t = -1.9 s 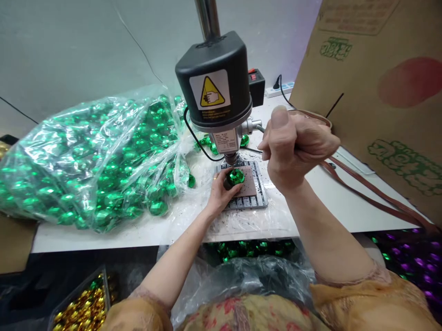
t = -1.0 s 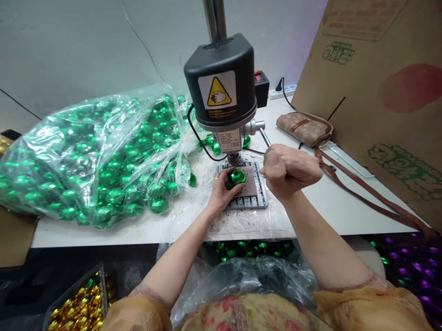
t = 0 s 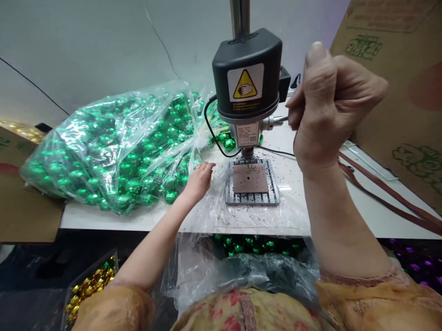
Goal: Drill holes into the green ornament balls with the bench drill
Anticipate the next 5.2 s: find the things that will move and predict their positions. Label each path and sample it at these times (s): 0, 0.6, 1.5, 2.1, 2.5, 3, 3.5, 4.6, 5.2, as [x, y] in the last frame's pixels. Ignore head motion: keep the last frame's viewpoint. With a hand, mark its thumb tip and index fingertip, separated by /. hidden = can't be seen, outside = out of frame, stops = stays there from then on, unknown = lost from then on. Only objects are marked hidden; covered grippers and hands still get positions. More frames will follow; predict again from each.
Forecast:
green ornament ball: [217, 171] [224, 170] [250, 168] [252, 170] [253, 170] [252, 170] [252, 170] hidden hidden
drill lever with red knob: [287, 118] [290, 117] [292, 116] [292, 114] [292, 121] [290, 125] [289, 125] [277, 127] [292, 103]
open clear plastic bag: [245, 267] [245, 267] [245, 267] [245, 267] [245, 267] [245, 267] [245, 267] [252, 267] [235, 271]
left hand: [210, 174]/[217, 169] [213, 164]/[218, 159] [246, 167]/[240, 163] [254, 177]/[246, 164] [254, 177]/[246, 164] [254, 177]/[246, 164] [255, 177]/[246, 165] [255, 283]/[256, 271] [234, 277]/[242, 263]
right hand: [313, 46]/[289, 108] [316, 44]/[292, 113] [312, 55]/[293, 115] [313, 51]/[290, 112] [310, 96]/[292, 143] [307, 120]/[294, 157] [299, 121]/[288, 157] [309, 44]/[307, 88] [301, 5]/[316, 44]

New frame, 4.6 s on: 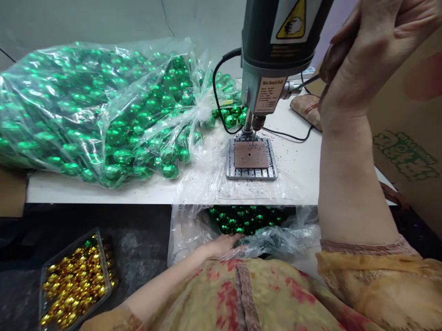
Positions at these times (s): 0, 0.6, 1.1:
drill lever with red knob: [309, 81] [312, 69] [327, 52]
open clear plastic bag: [245, 234] [232, 238] [234, 237]
left hand: [247, 246]/[247, 238] [233, 240]/[240, 229] [159, 228]/[169, 222]
right hand: outside/[351, 35] outside outside

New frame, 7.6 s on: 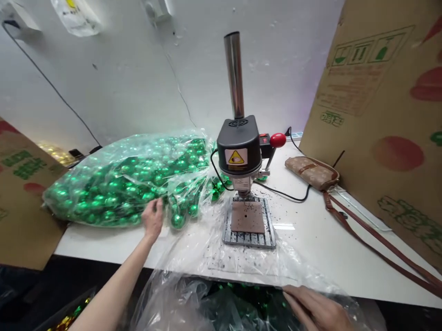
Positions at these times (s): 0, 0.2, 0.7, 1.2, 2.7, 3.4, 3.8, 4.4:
green ornament ball: hidden hidden hidden hidden hidden [215, 211] [232, 215] [232, 208]
green ornament ball: hidden hidden hidden hidden [195, 227] [210, 213] stops
open clear plastic bag: hidden [242, 291] [238, 306] stops
left hand: [161, 199]/[159, 199] [146, 204]/[119, 212] [143, 206]/[133, 205] [197, 212]/[205, 206] [191, 227]/[197, 219] [213, 205]/[218, 199] [226, 206]/[230, 204] [233, 205]/[228, 198]

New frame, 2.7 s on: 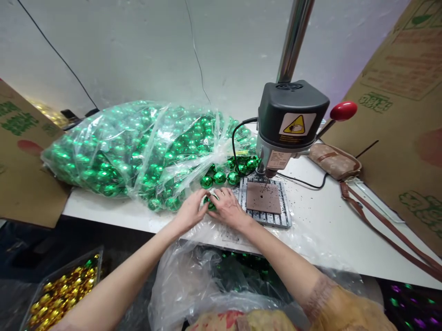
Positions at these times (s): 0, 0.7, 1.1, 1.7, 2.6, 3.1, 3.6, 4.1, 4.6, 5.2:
green ornament ball: hidden [237, 187] [251, 194] [251, 187] [263, 186] [265, 187] [265, 191] stops
green ornament ball: [209, 201] [229, 189] stops
drill lever with red knob: [325, 129] [322, 133] [320, 130] [316, 135] [315, 135] [315, 135] [314, 136] [318, 148] [315, 153] [315, 156]
left hand: [206, 201]/[211, 194] [237, 181]/[239, 176] [246, 184]/[249, 183] [253, 184]/[246, 176] [264, 186]/[260, 174] [267, 193]/[262, 179] [271, 199]/[264, 182] stops
right hand: [208, 209]/[209, 197] [362, 85]/[345, 84] [361, 70]/[347, 96] [326, 66]/[334, 90] [330, 64]/[338, 90] [329, 67]/[338, 91] [326, 68]/[336, 94] [359, 88]/[336, 129] [350, 138]/[328, 168] [339, 158]/[329, 183]

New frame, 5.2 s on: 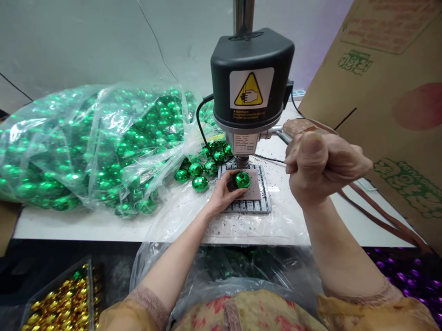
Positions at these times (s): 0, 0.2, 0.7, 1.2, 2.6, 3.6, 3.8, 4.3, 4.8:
green ornament ball: [242, 180] [242, 180] [243, 180] [240, 234] hidden hidden hidden hidden hidden
green ornament ball: [200, 184] [200, 184] [200, 184] [200, 184] [239, 181] [247, 178] stops
drill lever with red knob: [284, 137] [284, 138] [284, 137] [286, 130] [293, 126] [293, 119] [292, 120] [290, 133] hidden
left hand: [248, 189]/[241, 172] [248, 189]/[241, 172] [248, 189]/[241, 171] [242, 237]/[238, 216] [239, 186]/[237, 170] [248, 186]/[240, 170] stops
right hand: [306, 140]/[298, 171] [305, 148]/[300, 174] [303, 133]/[294, 164] [319, 33]/[297, 108] [312, 43]/[299, 112] [311, 16]/[298, 89] [310, 22]/[299, 94] [313, 105]/[299, 156] unknown

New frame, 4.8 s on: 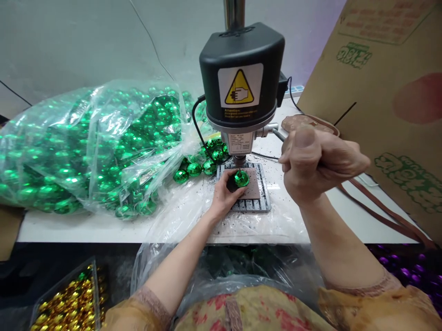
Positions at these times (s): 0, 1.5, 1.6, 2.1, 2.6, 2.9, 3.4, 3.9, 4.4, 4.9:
green ornament ball: [241, 178] [233, 304] [228, 279] hidden hidden hidden hidden hidden hidden hidden
green ornament ball: [209, 167] [209, 167] [209, 167] [213, 171] [235, 174] [238, 177] [241, 178] [240, 179] [241, 179] [238, 182]
drill lever with red knob: hidden [280, 128] [280, 128] [284, 126] [290, 125] [289, 124] [287, 126] [283, 132] [280, 137] [282, 127]
left hand: [247, 187]/[239, 172] [222, 211]/[221, 201] [214, 185]/[215, 178] [217, 169]/[213, 161] [238, 178]/[232, 166] [242, 183]/[237, 169] [247, 186]/[238, 170] [247, 187]/[239, 171] [248, 187]/[239, 171] [246, 189]/[236, 175]

